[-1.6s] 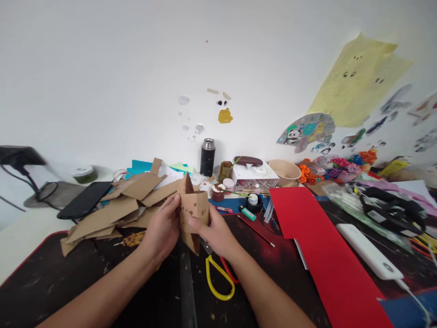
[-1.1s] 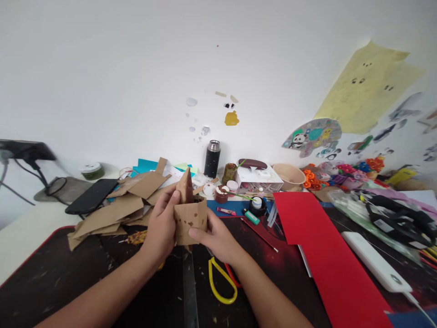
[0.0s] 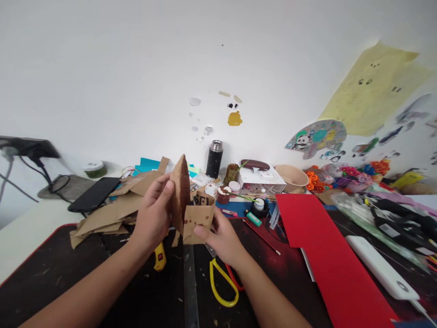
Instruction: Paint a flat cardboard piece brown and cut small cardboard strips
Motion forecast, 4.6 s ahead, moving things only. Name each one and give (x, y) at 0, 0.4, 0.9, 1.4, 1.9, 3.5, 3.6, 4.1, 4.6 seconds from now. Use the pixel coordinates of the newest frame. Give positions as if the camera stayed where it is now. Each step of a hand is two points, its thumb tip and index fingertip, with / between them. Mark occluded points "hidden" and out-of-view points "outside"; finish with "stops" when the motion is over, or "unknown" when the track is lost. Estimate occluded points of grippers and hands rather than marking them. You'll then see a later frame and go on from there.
cardboard strip with SF logo: (199, 221) (199, 220) (201, 220) (201, 218) (205, 216) (130, 161) (131, 163) (134, 163) (138, 164)
boat-shaped cardboard base: (180, 194) (189, 194) (191, 201) (193, 199) (197, 200) (109, 168) (109, 169) (113, 169) (116, 170)
left hand: (175, 180)/(174, 176) (186, 187)/(185, 181) (190, 189)/(188, 185) (192, 190)/(190, 186) (195, 192)/(197, 191) (100, 162)/(110, 159) (99, 162)/(111, 160) (103, 163)/(114, 161) (109, 164)/(119, 162)
right hand: (192, 229)/(195, 202) (190, 229)/(195, 203) (192, 224)/(196, 207) (192, 222)/(196, 208) (197, 218)/(200, 207) (209, 209)/(202, 207) (207, 210)/(202, 207) (204, 212)/(199, 209) (201, 213)/(198, 211)

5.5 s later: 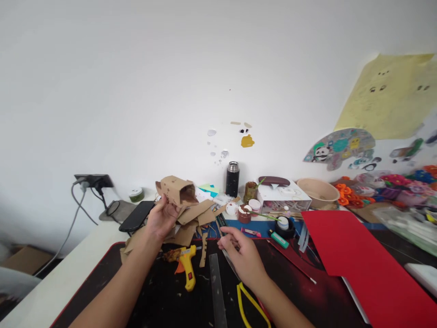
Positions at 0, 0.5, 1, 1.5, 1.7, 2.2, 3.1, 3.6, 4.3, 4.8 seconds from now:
cardboard strip with SF logo: (177, 190) (183, 198) (201, 215) (207, 217) (206, 211) (212, 218) (217, 217) (213, 207) (180, 189) (182, 189)
boat-shaped cardboard base: (179, 200) (184, 211) (203, 239) (208, 240) (208, 233) (211, 233) (209, 224) (200, 207) (169, 196) (171, 196)
left hand: (166, 194)/(167, 184) (171, 198)/(176, 188) (185, 212)/(195, 204) (190, 214)/(198, 208) (191, 211)/(197, 206) (198, 213)/(204, 208) (206, 213)/(209, 210) (201, 206)/(202, 201) (172, 195)/(167, 190) (173, 193)/(170, 190)
right hand: (219, 234)/(217, 231) (219, 234)/(217, 230) (229, 228)/(218, 237) (229, 226)/(221, 238) (229, 226)/(221, 236) (226, 231)/(223, 242) (229, 225)/(224, 238) (235, 221)/(226, 231) (232, 223)/(225, 228) (232, 224)/(224, 229)

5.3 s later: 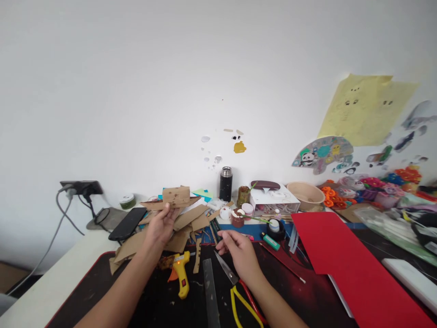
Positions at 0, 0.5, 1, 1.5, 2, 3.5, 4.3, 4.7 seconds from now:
cardboard strip with SF logo: (176, 196) (181, 196) (181, 196) (183, 197) (189, 200) (214, 236) (227, 225) (226, 225)
boat-shaped cardboard base: (165, 204) (169, 204) (172, 204) (174, 205) (179, 206) (212, 216) (189, 197) (193, 201)
left hand: (163, 199)/(166, 197) (174, 205)/(170, 197) (175, 205)/(170, 196) (176, 205)/(173, 197) (181, 206)/(178, 199) (203, 233)/(205, 221) (184, 189)/(183, 189) (199, 200)/(198, 199)
right hand: (223, 230)/(215, 235) (222, 231)/(214, 236) (220, 232)/(213, 237) (218, 232)/(213, 237) (218, 231)/(213, 235) (214, 237)/(213, 228) (241, 217)/(223, 222) (240, 214)/(218, 223)

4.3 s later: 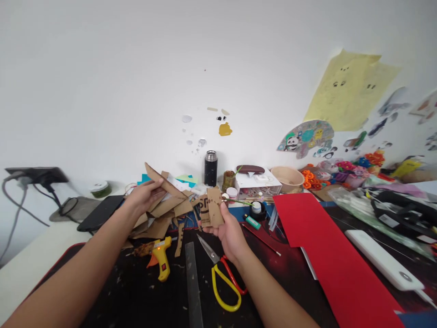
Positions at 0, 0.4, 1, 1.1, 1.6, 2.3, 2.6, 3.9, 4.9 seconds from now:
cardboard strip with SF logo: (208, 210) (208, 210) (188, 210) (186, 207) (192, 205) (182, 199) (175, 195) (178, 196) (172, 196)
scissors with yellow and red handles: (220, 271) (220, 271) (220, 271) (220, 271) (220, 271) (220, 271) (220, 271) (224, 248) (207, 233)
left hand: (163, 174)/(162, 175) (179, 186)/(178, 185) (180, 206)/(167, 213) (177, 204)/(162, 212) (185, 199)/(174, 210) (182, 202)/(168, 217) (175, 198)/(164, 210) (175, 199)/(167, 209) (170, 196)/(161, 201)
right hand: (222, 201)/(205, 207) (222, 199)/(200, 208) (216, 204)/(199, 214) (213, 206)/(203, 214) (212, 206)/(210, 220) (214, 205)/(210, 213) (206, 215)/(203, 221) (227, 236)/(214, 238) (196, 224)/(195, 229)

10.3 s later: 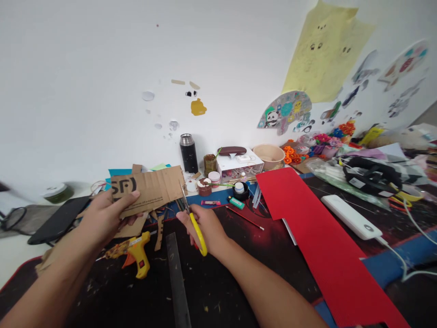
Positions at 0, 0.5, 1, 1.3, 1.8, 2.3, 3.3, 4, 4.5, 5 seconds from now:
cardboard strip with SF logo: hidden (147, 189) (148, 189) (145, 189) (151, 195) (153, 195) (151, 196) (154, 199) stops
right hand: (170, 215)/(186, 224) (174, 213)/(186, 224) (175, 212)/(187, 224) (167, 222)/(178, 223) (174, 212)/(184, 225) (179, 208)/(187, 223) (168, 217)/(179, 220) unknown

